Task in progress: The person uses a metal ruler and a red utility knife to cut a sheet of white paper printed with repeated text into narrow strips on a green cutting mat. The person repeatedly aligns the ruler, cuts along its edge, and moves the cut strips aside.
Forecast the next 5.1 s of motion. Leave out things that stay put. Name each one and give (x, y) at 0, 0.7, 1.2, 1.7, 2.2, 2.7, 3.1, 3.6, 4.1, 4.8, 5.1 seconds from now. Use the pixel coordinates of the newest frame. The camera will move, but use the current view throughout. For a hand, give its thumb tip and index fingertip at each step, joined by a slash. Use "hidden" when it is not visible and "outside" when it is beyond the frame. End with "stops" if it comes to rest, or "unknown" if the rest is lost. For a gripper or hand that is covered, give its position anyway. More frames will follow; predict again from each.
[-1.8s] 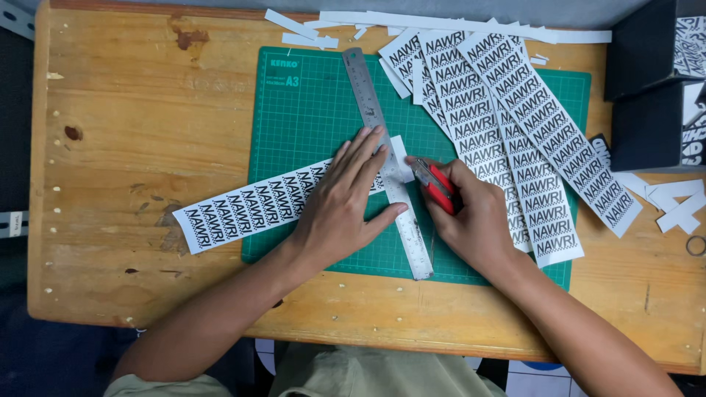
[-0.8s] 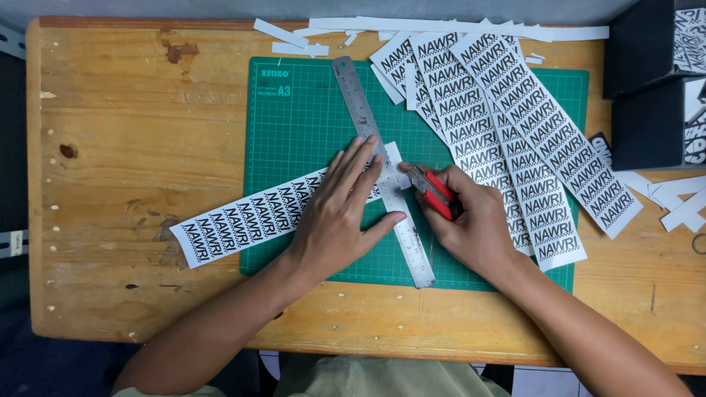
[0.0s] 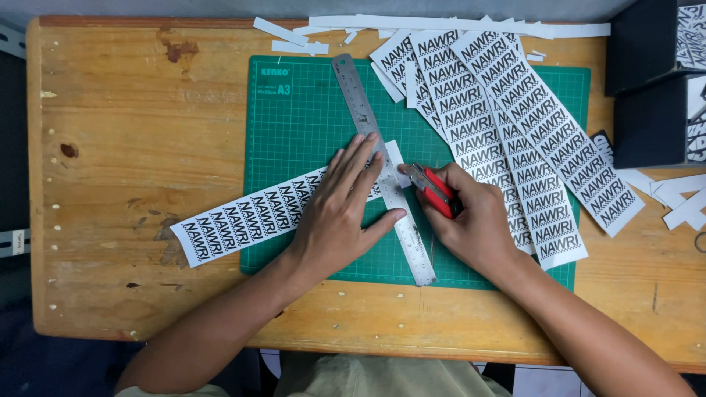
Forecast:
red utility knife: (434, 191) (435, 191) (435, 192) (445, 166) (416, 174) (401, 168) (398, 165) (404, 188) (430, 215) (404, 170) (399, 167)
left hand: (408, 212)/(384, 160) (409, 207)/(385, 156) (410, 208)/(386, 155) (409, 209)/(386, 164) (407, 209)/(384, 174) stops
right hand: (427, 197)/(436, 195) (426, 198)/(436, 196) (427, 198)/(436, 196) (433, 193)/(440, 156) (413, 192)/(418, 149) (406, 191)/(401, 146) (409, 191)/(400, 143) (415, 218)/(407, 168) (436, 237)/(424, 202) (409, 190)/(404, 147) (411, 193)/(399, 148)

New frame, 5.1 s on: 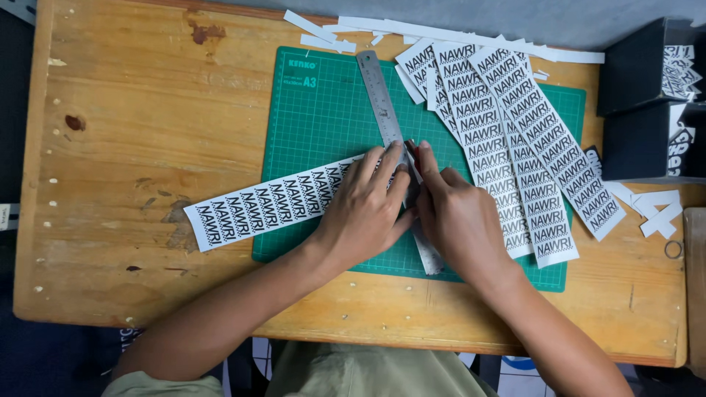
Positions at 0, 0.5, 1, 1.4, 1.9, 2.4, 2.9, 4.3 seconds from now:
red utility knife: (418, 163) (458, 165) (445, 187) (446, 173) (440, 173) stops
left hand: (417, 212)/(404, 170) (423, 211)/(404, 171) (425, 210)/(405, 170) (429, 218)/(414, 153) (424, 220)/(404, 160) (413, 225)/(388, 166) (414, 223)/(388, 164) (415, 221)/(391, 161)
right hand: (427, 189)/(421, 145) (460, 187)/(461, 144) (448, 208)/(443, 172) (446, 193)/(449, 150) (439, 193)/(444, 151) stops

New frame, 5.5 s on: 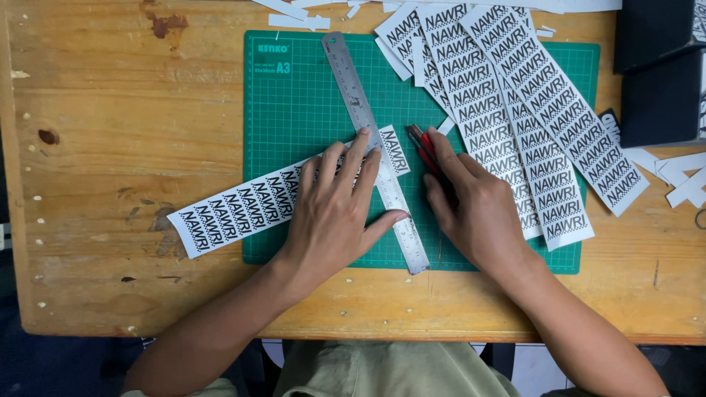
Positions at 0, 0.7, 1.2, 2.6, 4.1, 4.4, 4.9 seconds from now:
red utility knife: (427, 153) (427, 154) (426, 155) (390, 152) (402, 198) (402, 201) (403, 207)
left hand: (407, 211)/(378, 149) (408, 211)/(380, 159) (396, 200)/(382, 159) (386, 209)/(377, 167) stops
right hand: (431, 180)/(433, 129) (430, 181)/(433, 130) (430, 180)/(432, 130) (403, 186)/(389, 133) (424, 232)/(402, 178) (423, 233)/(402, 182) (427, 239)/(405, 189)

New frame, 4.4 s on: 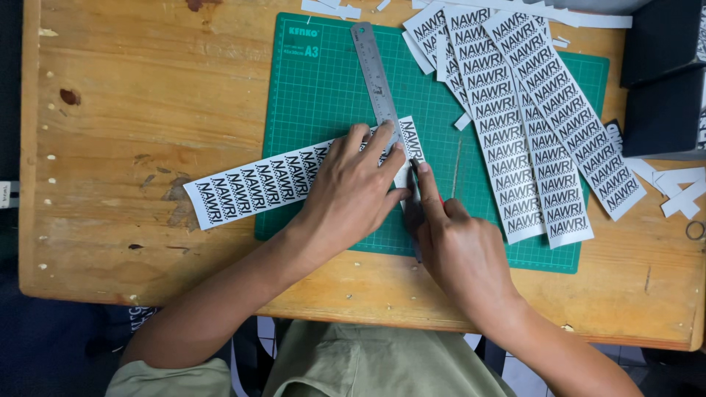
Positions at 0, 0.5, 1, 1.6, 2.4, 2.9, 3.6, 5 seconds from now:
metal ruler: (393, 142) (392, 142) (395, 142) (391, 144) (381, 146) stops
red utility knife: (418, 190) (418, 195) (439, 202) (442, 164) (443, 176) (463, 164) (464, 162) (483, 157)
small NAWRI label: hidden (419, 141) (426, 145) (426, 143) (434, 141) (452, 122) (454, 119) (436, 129)
left hand: (400, 192)/(398, 151) (400, 191)/(398, 150) (408, 192)/(401, 151) (416, 202)/(393, 149) (404, 205)/(385, 150) (405, 205)/(385, 152) (407, 202)/(388, 144) (436, 213)/(429, 154)
right hand: (435, 222)/(420, 170) (438, 228)/(422, 177) (445, 232)/(439, 173) (447, 189)/(439, 134) (458, 205)/(440, 151) (472, 194)/(461, 138) (468, 188)/(467, 138) (484, 177)/(478, 136)

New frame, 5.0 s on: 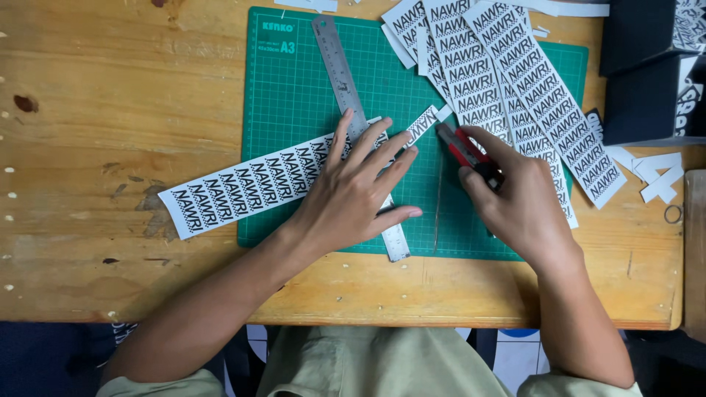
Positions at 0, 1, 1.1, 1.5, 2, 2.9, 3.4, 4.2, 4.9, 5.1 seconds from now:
red utility knife: (467, 152) (641, 121) (699, 121) outside (634, 103) (477, 134) (438, 32) (451, 55) (451, 76) (443, 85)
small NAWRI label: (419, 126) (624, 55) (687, 56) outside hidden hidden hidden hidden hidden hidden
blank white paper offcut: (445, 112) (445, 112) (445, 112) (445, 112) (446, 109) (449, 101) outside outside stops
narrow white paper scrap: (422, 51) (422, 51) (422, 51) (422, 51) (422, 51) (422, 51) (398, 31) outside (339, 0) (339, 0)
narrow white paper scrap: (397, 46) (397, 46) (397, 46) (397, 46) (397, 46) (397, 46) (397, 46) (372, 8) (358, 9) (358, 9)
left hand: (422, 211)/(413, 151) (558, 181)/(541, 142) (593, 183)/(591, 138) (660, 136)/(686, 81) (543, 104)/(550, 91) (427, 133)/(449, 104) (375, 50)/outside (364, 68)/(361, 14) (388, 67)/(406, 19) (436, 123)/(441, 117)
right hand: (469, 173)/(462, 131) (628, 145)/(643, 90) (687, 144)/(705, 92) outside (622, 126)/(637, 72) (471, 151)/(473, 107) (436, 60)/(434, 6) (455, 78)/(449, 39) (452, 104)/(442, 56) (442, 113)/(429, 53)

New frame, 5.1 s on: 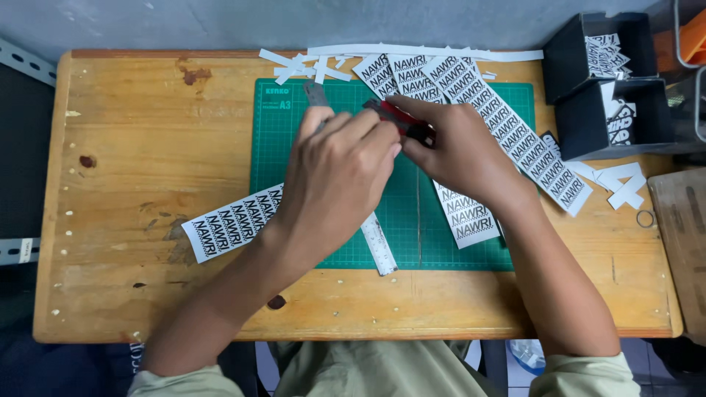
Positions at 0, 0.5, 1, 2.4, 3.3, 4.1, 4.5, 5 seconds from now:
red utility knife: (402, 119) (396, 169) (392, 171) stops
long NAWRI-printed sheet: (265, 210) (281, 204) (280, 206) (280, 202) stops
left hand: (393, 147)/(396, 142) (370, 205)/(347, 157) (376, 218)/(350, 160) (377, 215)/(349, 153) (376, 215)/(349, 153) (377, 215)/(349, 153) (376, 215)/(353, 168) (377, 215)/(353, 167)
right hand: (404, 140)/(388, 97) (393, 186)/(392, 146) (390, 186)/(391, 146) (389, 192)/(391, 152) stops

